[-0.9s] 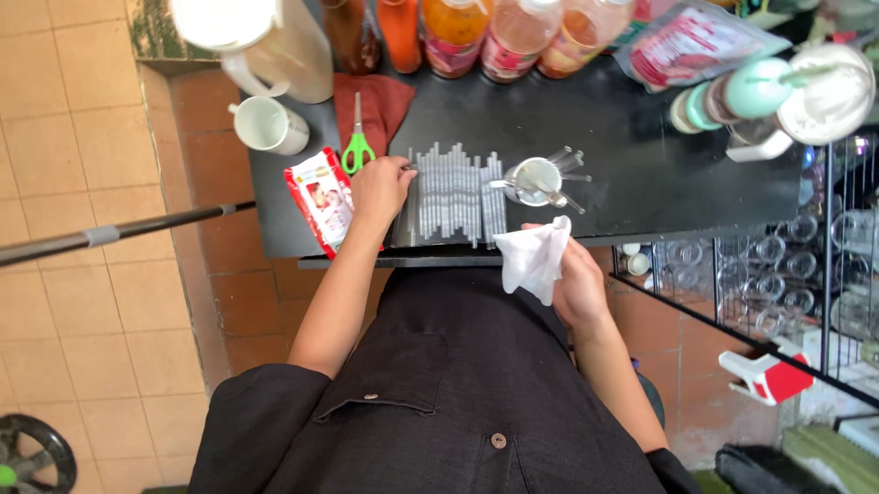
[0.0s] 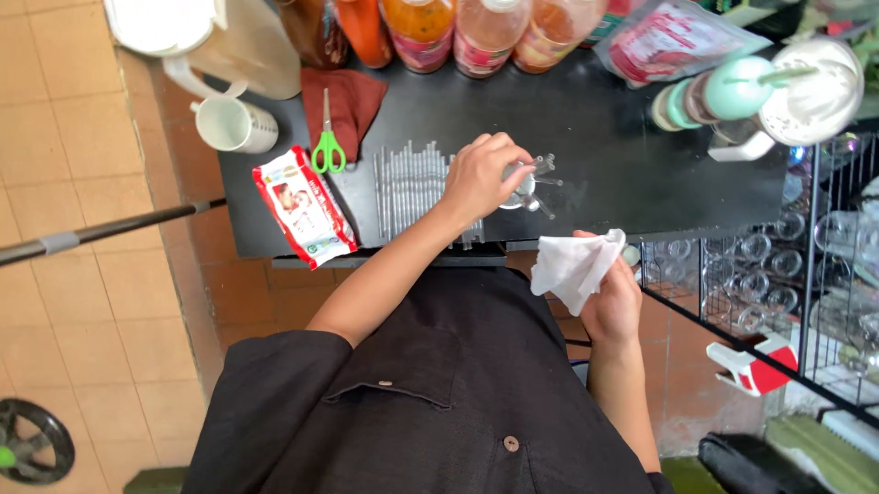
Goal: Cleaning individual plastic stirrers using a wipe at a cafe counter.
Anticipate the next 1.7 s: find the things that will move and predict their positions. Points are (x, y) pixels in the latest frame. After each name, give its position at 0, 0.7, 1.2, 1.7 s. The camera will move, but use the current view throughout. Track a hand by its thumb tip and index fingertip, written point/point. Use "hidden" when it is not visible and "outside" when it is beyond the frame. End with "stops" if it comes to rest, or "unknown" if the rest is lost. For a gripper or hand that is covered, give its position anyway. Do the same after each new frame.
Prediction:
white wet wipe: (574, 266) (403, 278) (369, 274) (479, 338)
clear plastic stirrer: (533, 166) (357, 218) (350, 228) (489, 297)
left hand: (531, 170)/(527, 163) (333, 200)/(338, 192) (335, 222)/(332, 213) (487, 290)/(501, 279)
right hand: (609, 251)/(579, 234) (397, 248)/(378, 255) (370, 250)/(358, 254) (489, 324)/(468, 310)

